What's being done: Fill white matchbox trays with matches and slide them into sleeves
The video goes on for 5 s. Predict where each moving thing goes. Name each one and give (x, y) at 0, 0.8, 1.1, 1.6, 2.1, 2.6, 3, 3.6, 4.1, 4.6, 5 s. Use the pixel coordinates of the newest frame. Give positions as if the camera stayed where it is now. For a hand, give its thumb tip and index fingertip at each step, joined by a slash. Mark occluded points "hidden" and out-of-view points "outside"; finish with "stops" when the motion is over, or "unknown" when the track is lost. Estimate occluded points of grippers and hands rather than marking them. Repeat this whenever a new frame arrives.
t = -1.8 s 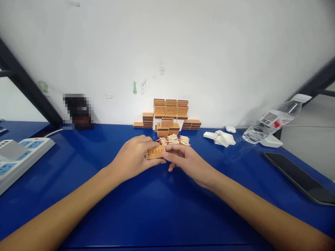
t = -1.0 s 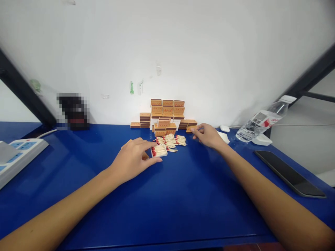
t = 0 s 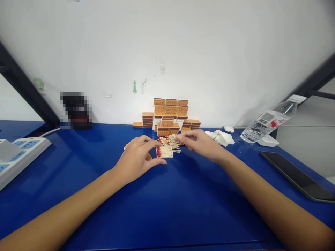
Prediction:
white matchbox tray: (165, 152) (182, 133) (181, 131) (194, 125) (199, 127) (206, 130) stops
bunch of red-tipped matches: (165, 151) (182, 134) (180, 138) hidden hidden hidden hidden hidden hidden hidden hidden
orange matchbox sleeve: hidden (145, 155) (144, 155) (144, 155) (163, 150) (165, 150) (165, 151) (159, 139) (154, 135) (168, 154) (173, 168)
white matchbox tray: hidden hidden hidden hidden hidden (163, 154) (159, 160) (168, 147) (186, 130) (175, 132) (172, 132)
bunch of red-tipped matches: hidden hidden hidden hidden hidden hidden (157, 163) (167, 149) (186, 130) (174, 134) (171, 140)
left hand: (166, 162)/(160, 147) (152, 159)/(140, 156) (149, 161)/(142, 156) (150, 161)/(143, 155) (162, 157)/(162, 146) (162, 149)/(168, 151) (163, 146)/(168, 152) (162, 146)/(160, 133) (157, 139)/(151, 131) (172, 161)/(168, 148) (175, 177)/(175, 162)
right hand: (176, 136)/(176, 143) (183, 129)/(185, 134) (184, 132)/(184, 134) (199, 124)/(198, 126) (190, 129)/(191, 135) (165, 147)/(168, 149) (167, 147)/(166, 157) (167, 145)/(165, 151) (187, 125)/(190, 136) (177, 131)/(178, 135) (172, 135)/(174, 135)

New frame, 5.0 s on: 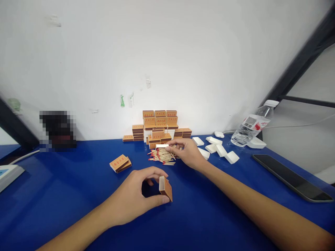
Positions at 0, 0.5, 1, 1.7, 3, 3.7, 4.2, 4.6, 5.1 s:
orange matchbox sleeve: (166, 189) (167, 191) (164, 179) (166, 160) hidden (189, 141) stops
white matchbox tray: (163, 146) (164, 144) (203, 136) (195, 140) stops
orange matchbox sleeve: (119, 162) (119, 162) (119, 162) (119, 162) (140, 160) (153, 168) (190, 131) (188, 134) (179, 135)
left hand: (170, 197)/(169, 179) (170, 202)/(171, 183) (167, 186)/(164, 168) (158, 173)/(154, 153) (147, 166)/(145, 152) (156, 177)/(155, 158) (148, 167)/(146, 154) (148, 167)/(148, 153) (149, 169)/(146, 156)
right hand: (164, 147)/(167, 147) (169, 143)/(167, 142) (205, 132)/(210, 137) (167, 149)/(167, 157) (169, 147)/(169, 152) (156, 164)/(158, 172) (191, 128)/(195, 133) (191, 130)/(195, 134) (178, 135)/(181, 141)

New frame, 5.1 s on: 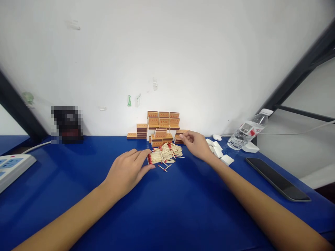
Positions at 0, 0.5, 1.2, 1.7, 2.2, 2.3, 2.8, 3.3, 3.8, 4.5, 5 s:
white matchbox tray: (155, 158) (162, 163) (180, 152) (179, 147) (195, 138) (201, 142) (198, 141) stops
bunch of red-tipped matches: (155, 157) (161, 162) (178, 152) (177, 155) hidden hidden hidden hidden hidden hidden hidden
orange matchbox sleeve: hidden hidden (130, 158) (129, 157) (141, 154) (145, 154) (148, 157) (151, 156) (158, 156) (169, 154) (193, 137)
left hand: (153, 165)/(150, 153) (157, 171)/(155, 155) (136, 162)/(126, 160) (130, 161)/(122, 160) (140, 158)/(137, 150) (144, 159)/(142, 151) (147, 161)/(147, 151) (149, 162)/(150, 150) (154, 164)/(157, 145) (154, 163)/(154, 149) (154, 161)/(153, 147)
right hand: (179, 136)/(182, 141) (165, 157)/(167, 163) (181, 149)/(182, 151) (183, 146)/(181, 145) (197, 135)/(199, 138) (203, 138)/(206, 144) (197, 152)/(201, 147) (199, 147)/(200, 145) (174, 147)/(176, 153) (169, 151)/(175, 158) (195, 136)/(200, 140)

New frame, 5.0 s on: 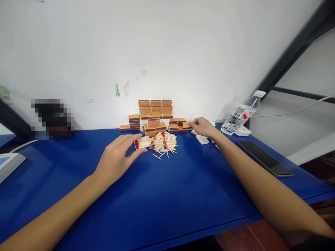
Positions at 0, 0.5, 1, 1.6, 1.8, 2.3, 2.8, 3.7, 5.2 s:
white matchbox tray: (143, 143) (143, 143) (143, 144) (144, 144) (144, 144) (154, 149) (180, 132) (181, 133) hidden
bunch of red-tipped matches: (143, 142) (143, 142) (143, 143) (144, 143) (144, 143) (153, 148) (180, 132) (180, 141) hidden
left hand: (146, 150)/(144, 137) (145, 151)/(144, 137) (145, 151)/(144, 137) (145, 151)/(145, 137) (145, 151)/(145, 137) (151, 159)/(151, 140) (146, 152)/(145, 139) (142, 148)/(142, 138) (139, 123)/(130, 119)
right hand: (189, 123)/(193, 128) (186, 123)/(189, 126) (183, 129)/(187, 126) (180, 129)/(186, 123) (178, 130)/(185, 123) (155, 142)/(162, 153) (180, 129)/(186, 136) (184, 134)/(186, 134) (199, 125)/(200, 127)

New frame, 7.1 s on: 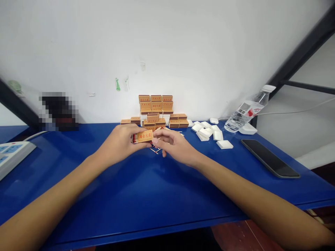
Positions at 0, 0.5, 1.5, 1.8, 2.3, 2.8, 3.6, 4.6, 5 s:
orange matchbox sleeve: (144, 136) (162, 132) (174, 118) stops
white matchbox tray: (136, 139) (144, 138) (146, 143) (149, 148) (161, 129) (161, 126) (190, 113) hidden hidden
bunch of red-tipped matches: (135, 139) (144, 138) (147, 143) (150, 147) (161, 129) (160, 135) hidden hidden hidden
orange matchbox sleeve: hidden hidden hidden (122, 139) (122, 140) (123, 141) (128, 135) (144, 143) (148, 137)
left hand: (153, 144)/(150, 136) (148, 145)/(146, 136) (148, 152)/(146, 136) (152, 156)/(152, 140) (135, 140)/(132, 134) (128, 146)/(125, 140) (130, 141)/(130, 129) (147, 151)/(146, 138) (144, 147)/(142, 134)
right hand: (151, 140)/(148, 139) (164, 129)/(167, 135) (174, 120)/(177, 123) (147, 143)/(154, 152) (162, 124)/(166, 131) (164, 127)/(164, 130) (193, 110)/(194, 115) (146, 142)/(150, 151) (159, 131)/(165, 140)

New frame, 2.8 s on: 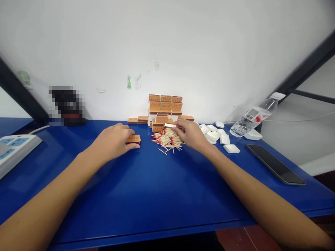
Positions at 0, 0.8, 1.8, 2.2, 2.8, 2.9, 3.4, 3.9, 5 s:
white matchbox tray: (170, 125) (199, 114) hidden hidden hidden hidden hidden hidden hidden
orange matchbox sleeve: (133, 139) (140, 133) (159, 141) (161, 136) (192, 118) (194, 118) (191, 121) stops
white matchbox tray: hidden hidden (148, 144) (150, 139) (151, 137) (152, 137) (152, 139) (153, 139) (186, 128)
bunch of red-tipped matches: hidden hidden (147, 144) (149, 139) (151, 136) (152, 137) (152, 138) (153, 139) (186, 128)
left hand: (137, 145)/(133, 138) (140, 139)/(139, 127) (159, 150)/(158, 137) (155, 146)/(153, 133) (154, 143)/(151, 130) (154, 143)/(152, 131) (155, 144)/(153, 133) (155, 145)/(153, 133) (140, 145)/(134, 138)
right hand: (173, 127)/(172, 130) (203, 111)/(203, 117) (160, 141)/(161, 150) (171, 131)/(176, 140) (194, 116)/(197, 125) (196, 116)/(201, 124) (194, 119)/(198, 124) (188, 125)/(195, 122) (188, 123)/(192, 132)

